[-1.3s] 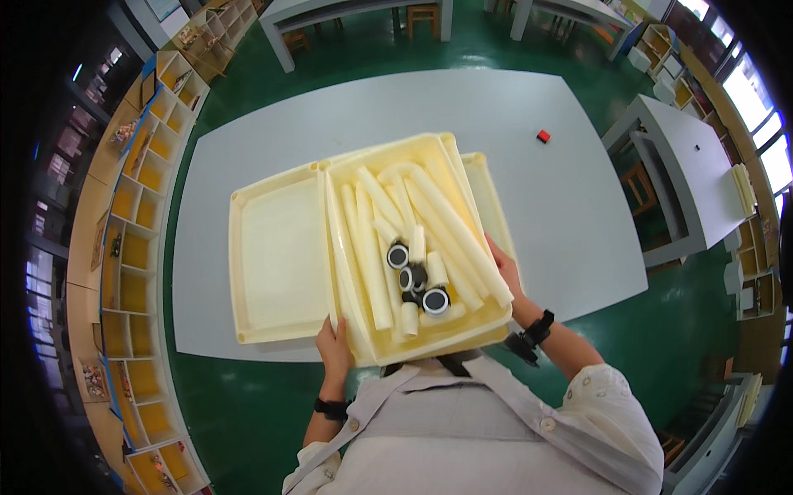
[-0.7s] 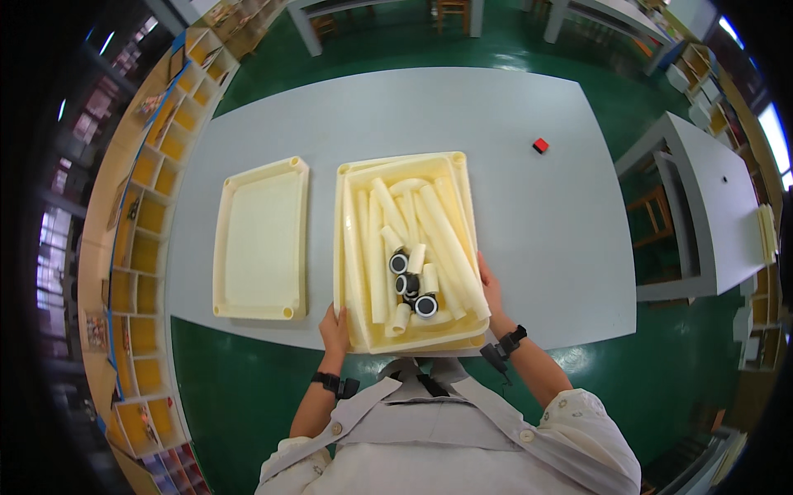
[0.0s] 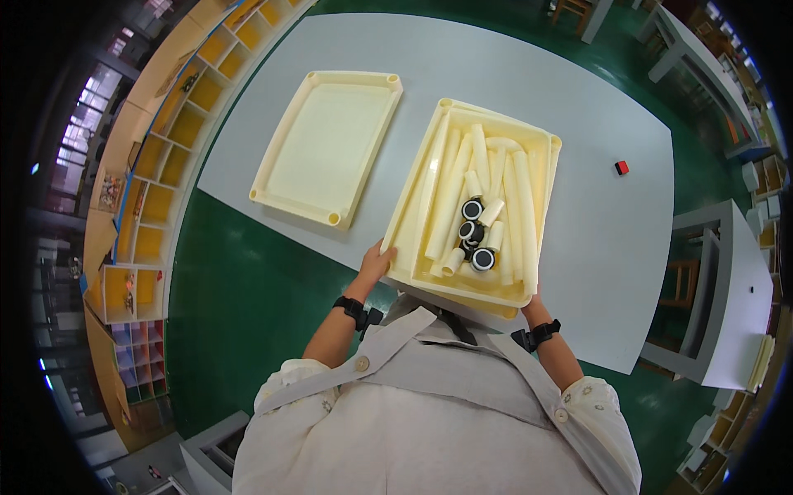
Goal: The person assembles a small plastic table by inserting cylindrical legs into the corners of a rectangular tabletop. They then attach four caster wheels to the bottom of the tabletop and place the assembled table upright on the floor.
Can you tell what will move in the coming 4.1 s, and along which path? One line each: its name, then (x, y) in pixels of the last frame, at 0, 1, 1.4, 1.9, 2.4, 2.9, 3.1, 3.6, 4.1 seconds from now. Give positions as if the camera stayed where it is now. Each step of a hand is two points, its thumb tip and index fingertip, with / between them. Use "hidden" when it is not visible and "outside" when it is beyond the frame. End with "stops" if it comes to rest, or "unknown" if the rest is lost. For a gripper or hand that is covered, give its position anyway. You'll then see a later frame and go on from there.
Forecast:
cream tray filled with tubes and caster wheels: (475, 204) (474, 204) (472, 199) (474, 206) (478, 206) (464, 203) (465, 203) (459, 210) (465, 215)
left hand: (395, 248)/(393, 239) (409, 234)/(409, 212) (402, 236)/(401, 208) (393, 228)/(395, 207) (398, 235)/(400, 216) (377, 232)/(383, 224) (385, 231)/(389, 225) (381, 226)/(383, 218) (386, 219)/(385, 217)
right hand: (528, 260)/(519, 248) (534, 248)/(523, 241) (537, 248)/(528, 238) (518, 241)/(516, 226) (519, 244)/(521, 228) (507, 249)/(496, 236) (508, 251)/(485, 242) stops

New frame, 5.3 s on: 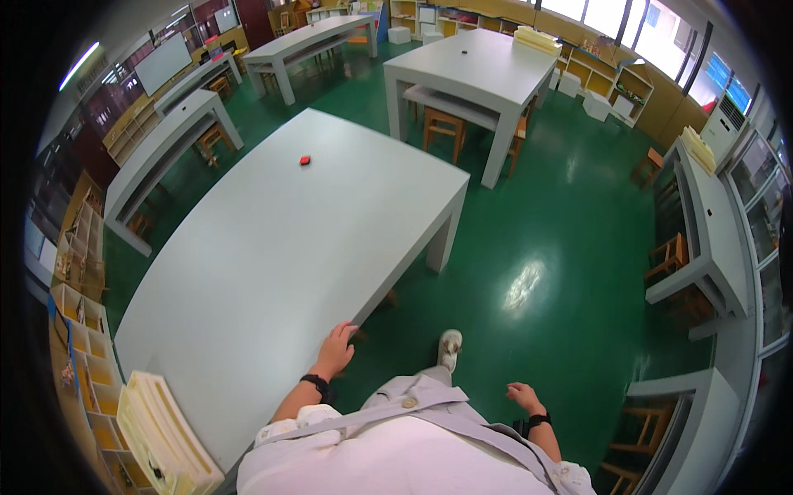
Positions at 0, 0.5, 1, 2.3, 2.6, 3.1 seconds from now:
left hand: (352, 345)/(355, 328) (409, 250)/(410, 246) (437, 220)/(432, 224) (316, 190)/(314, 195) (368, 114)/(364, 120) (377, 99)/(370, 101)
right hand: (510, 387)/(507, 386) (546, 289)/(545, 293) (533, 163)/(532, 169) (474, 61)/(474, 61) (467, 64)/(473, 57) (463, 72)/(463, 67)

